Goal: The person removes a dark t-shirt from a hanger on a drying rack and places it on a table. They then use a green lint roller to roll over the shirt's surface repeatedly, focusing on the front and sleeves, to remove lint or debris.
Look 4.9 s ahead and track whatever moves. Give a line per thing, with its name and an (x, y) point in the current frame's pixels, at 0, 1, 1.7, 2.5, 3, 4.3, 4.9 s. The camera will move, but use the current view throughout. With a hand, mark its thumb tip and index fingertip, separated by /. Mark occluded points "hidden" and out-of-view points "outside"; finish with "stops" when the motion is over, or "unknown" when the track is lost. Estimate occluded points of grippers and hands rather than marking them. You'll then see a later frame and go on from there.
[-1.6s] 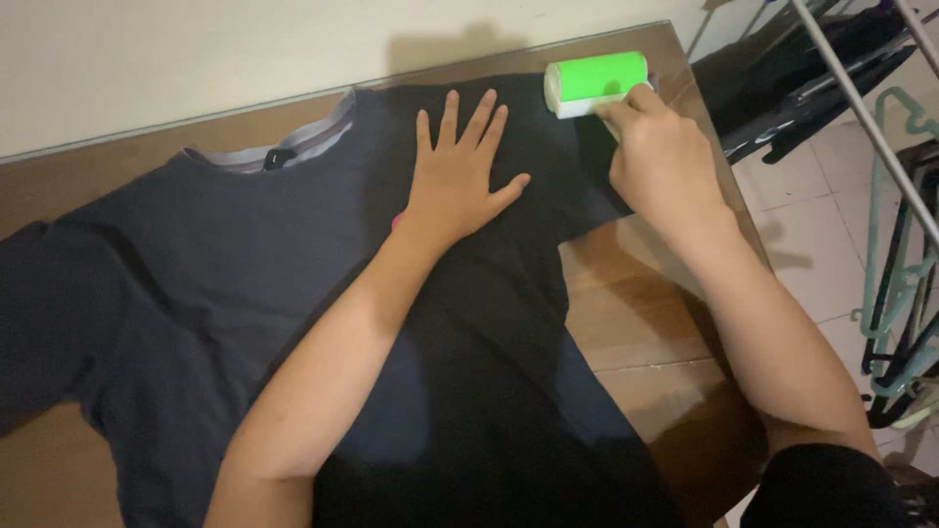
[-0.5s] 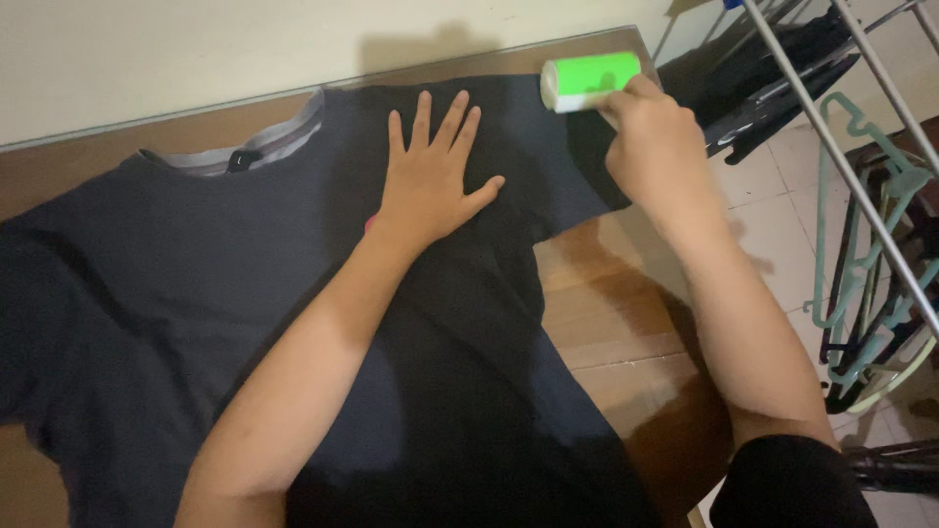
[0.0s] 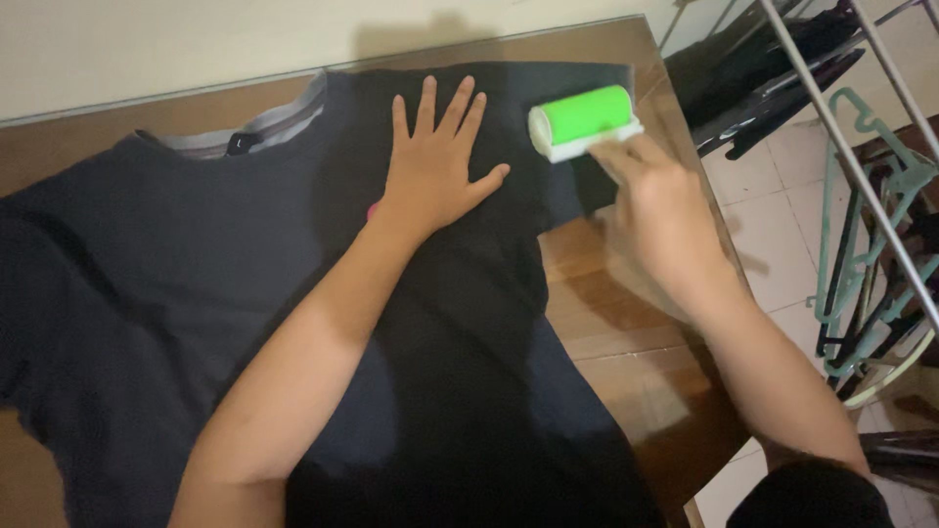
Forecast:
green and white lint roller: (584, 122) (568, 147) (560, 135) (565, 133) (547, 93) (572, 151) (567, 157)
left hand: (501, 172)/(475, 95) (501, 177)/(459, 93) (493, 158)/(466, 103) (489, 151)/(468, 98) (498, 157)/(471, 90) stops
right hand: (614, 206)/(595, 150) (629, 208)/(587, 168) (617, 189)/(588, 152) (620, 198)/(575, 163) (604, 152)/(560, 113) (608, 177)/(593, 169) (592, 190)/(587, 179)

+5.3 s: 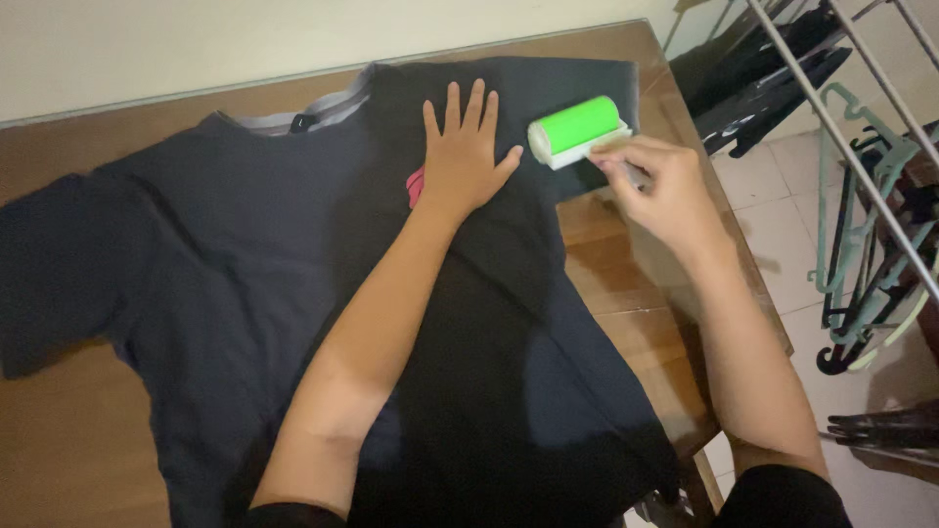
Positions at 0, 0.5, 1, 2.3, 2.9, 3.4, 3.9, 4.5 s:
green and white lint roller: (578, 131) (573, 126) (596, 155) (568, 119) (578, 135) (581, 132) (574, 125) (592, 152)
right hand: (608, 164)/(598, 154) (623, 187)/(583, 145) (666, 199)/(622, 175) (636, 149)/(589, 127) (651, 178)/(598, 151) (658, 190)/(598, 154) (643, 185)/(590, 148) (664, 202)/(608, 169)

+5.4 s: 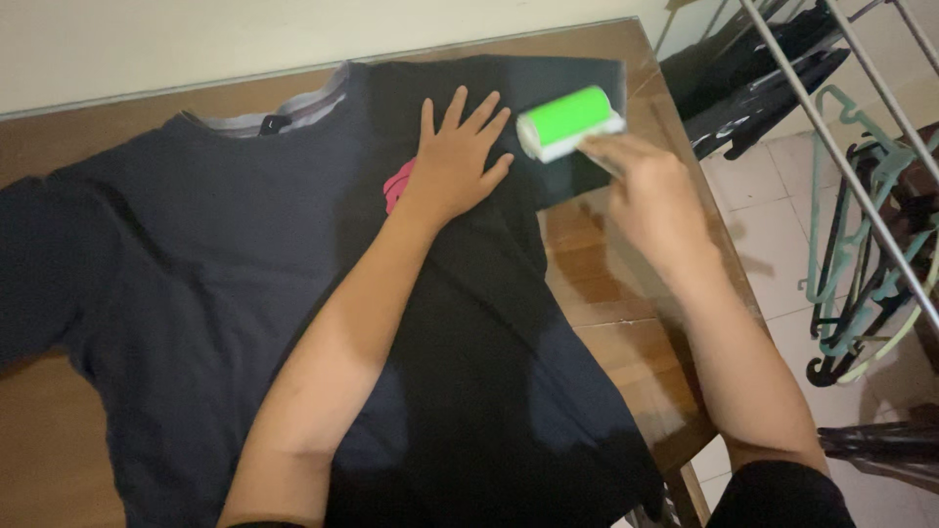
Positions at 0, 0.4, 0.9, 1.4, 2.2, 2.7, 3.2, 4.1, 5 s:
green and white lint roller: (568, 123) (583, 157) (594, 163) (594, 150) (595, 121) (597, 117) (603, 150) (593, 105) (595, 106)
left hand: (508, 161)/(503, 110) (503, 163)/(508, 115) (511, 167)/(508, 117) (510, 166)/(507, 117) (505, 155)/(488, 99) (502, 156)/(484, 102) (502, 155)/(484, 100) (502, 154)/(484, 98) (501, 153)/(478, 94)
right hand: (626, 176)/(579, 139) (653, 206)/(603, 172) (670, 210)/(616, 175) (663, 207)/(614, 164) (636, 178)/(601, 142) (640, 165)/(606, 134) (651, 201)/(614, 166) (637, 169)/(604, 132) (640, 157)/(602, 125)

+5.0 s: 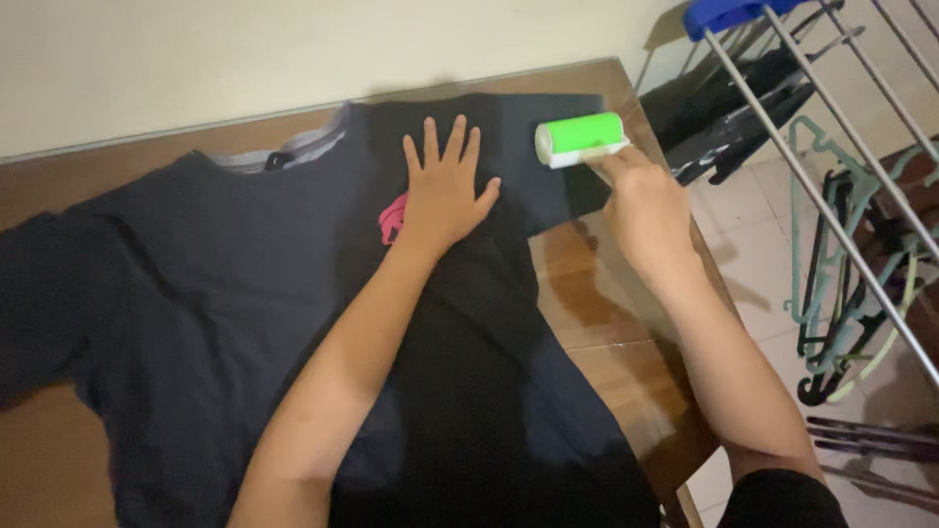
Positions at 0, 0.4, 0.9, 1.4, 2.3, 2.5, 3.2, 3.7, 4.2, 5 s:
green and white lint roller: (581, 139) (571, 129) (565, 140) (550, 101) (541, 135) (549, 145) (520, 122) (533, 140) (560, 185) (562, 134)
left hand: (496, 182)/(472, 128) (496, 166)/(475, 121) (486, 158)/(469, 111) (476, 148)/(460, 104) (473, 149)/(457, 102) (473, 148)/(457, 102) (470, 148)/(455, 100) (468, 149)/(453, 102) (490, 154)/(480, 106) (499, 166)/(492, 118)
right hand: (626, 186)/(588, 157) (610, 173)/(581, 148) (620, 188)/(575, 155) (599, 151)/(561, 119) (612, 173)/(560, 151) (626, 177)/(569, 157) (582, 168)/(535, 144) (598, 177)/(547, 159) (621, 224)/(584, 205) (604, 187)/(567, 158)

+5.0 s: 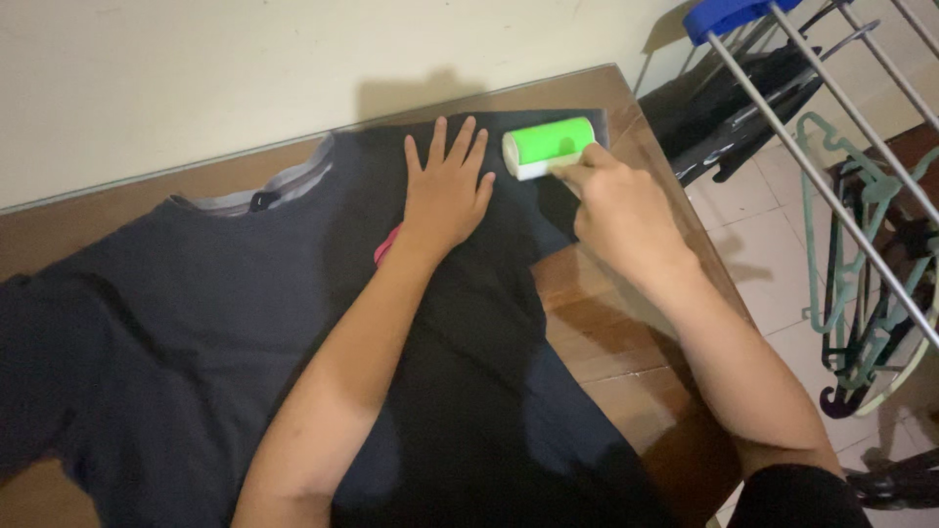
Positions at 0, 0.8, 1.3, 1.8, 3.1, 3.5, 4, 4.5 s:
green and white lint roller: (550, 147) (566, 177) (575, 173) (572, 132) (539, 190) (517, 156) (523, 156) (527, 166)
left hand: (490, 178)/(480, 131) (506, 193)/(486, 132) (522, 213)/(502, 142) (520, 213)/(502, 142) (469, 170)/(461, 133) (466, 167)/(453, 126) (457, 161)/(443, 123) (458, 161)/(444, 122)
right hand: (596, 199)/(556, 171) (611, 222)/(576, 197) (620, 222)/(590, 198) (609, 188)/(575, 159) (610, 217)/(559, 200) (568, 205)/(531, 183) (579, 211)/(538, 181) (589, 209)/(546, 188)

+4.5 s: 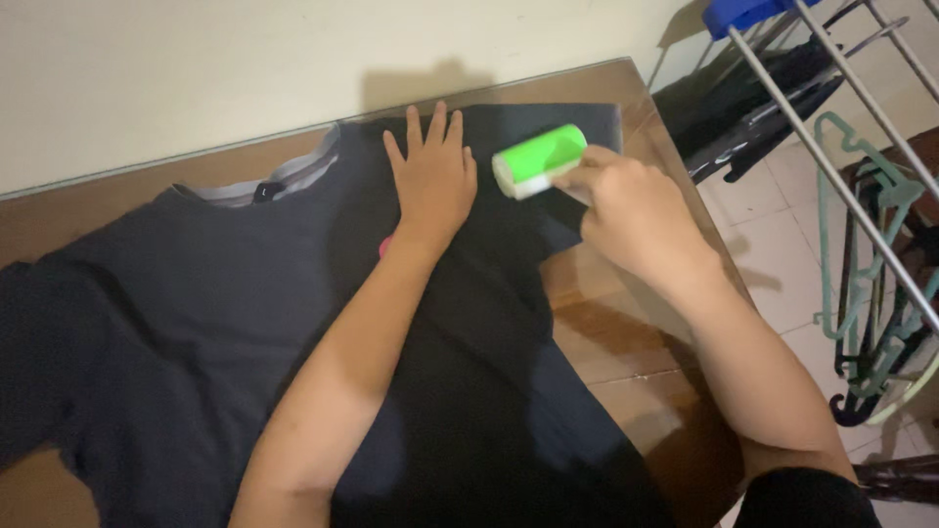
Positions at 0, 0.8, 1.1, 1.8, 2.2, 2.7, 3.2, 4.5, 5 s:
green and white lint roller: (540, 160) (533, 120) (553, 161) (558, 139) (568, 167) (572, 164) (577, 150) (599, 121) (606, 119)
left hand: (468, 154)/(455, 113) (479, 158)/(457, 113) (485, 163)/(466, 114) (494, 172)/(473, 120) (501, 181)/(478, 122) (507, 189)/(486, 126) (510, 190)/(489, 125) (523, 208)/(507, 133) (522, 208)/(505, 134)
right hand: (602, 205)/(559, 183) (581, 183)/(542, 149) (609, 209)/(567, 183) (601, 190)/(567, 165) (624, 211)/(580, 189) (632, 207)/(587, 183) (626, 193)/(588, 174) (626, 174)/(603, 149) (637, 174)/(606, 145)

